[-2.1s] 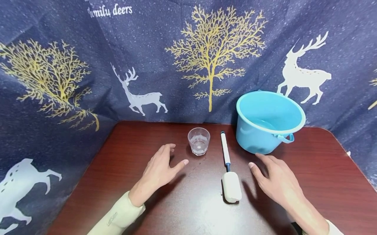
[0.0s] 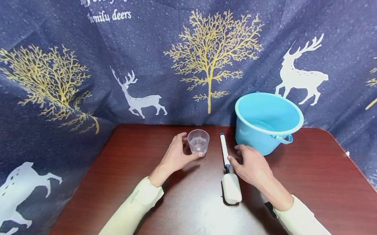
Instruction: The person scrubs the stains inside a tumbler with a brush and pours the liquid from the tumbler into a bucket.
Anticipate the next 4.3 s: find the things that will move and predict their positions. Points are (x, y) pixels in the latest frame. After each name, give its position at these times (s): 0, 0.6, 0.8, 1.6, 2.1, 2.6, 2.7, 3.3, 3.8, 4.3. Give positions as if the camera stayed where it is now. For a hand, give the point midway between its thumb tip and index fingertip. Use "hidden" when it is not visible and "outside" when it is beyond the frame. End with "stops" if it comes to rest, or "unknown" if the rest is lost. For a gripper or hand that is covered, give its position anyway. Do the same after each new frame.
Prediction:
white sponge brush with blue and white handle: (227, 168) (227, 168) (227, 168) (227, 168) (227, 165) (222, 161) (221, 160) (218, 151) (216, 138) (213, 123)
right hand: (233, 153) (229, 149) (227, 148) (225, 160) (224, 155) (221, 150) (220, 148) (218, 140) (217, 128) (217, 115)

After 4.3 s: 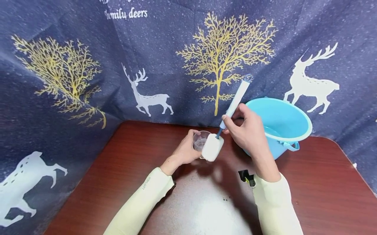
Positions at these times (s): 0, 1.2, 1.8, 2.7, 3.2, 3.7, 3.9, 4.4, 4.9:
white sponge brush with blue and white handle: (224, 125) (211, 118) (208, 120) (206, 123) (205, 125) stops
right hand: (226, 117) (209, 115) (206, 115) (205, 122) (204, 124) (205, 126) stops

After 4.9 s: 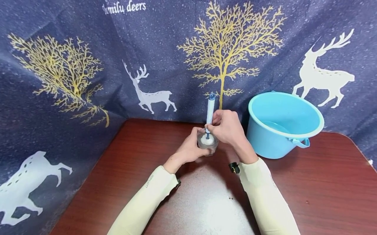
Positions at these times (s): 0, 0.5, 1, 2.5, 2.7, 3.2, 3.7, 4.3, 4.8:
white sponge brush with blue and white handle: (209, 124) (209, 122) (209, 121) (212, 116) stops
right hand: (209, 125) (208, 123) (208, 125) (209, 114) stops

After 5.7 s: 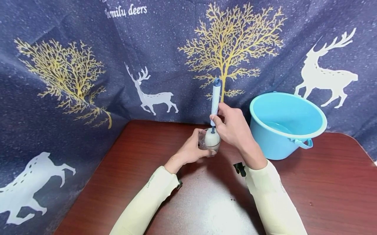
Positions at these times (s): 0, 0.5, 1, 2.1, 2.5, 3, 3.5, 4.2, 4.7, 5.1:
right hand: (212, 115) (214, 112) (214, 113) (212, 111) (212, 111) (213, 112) (211, 112) (208, 107) stops

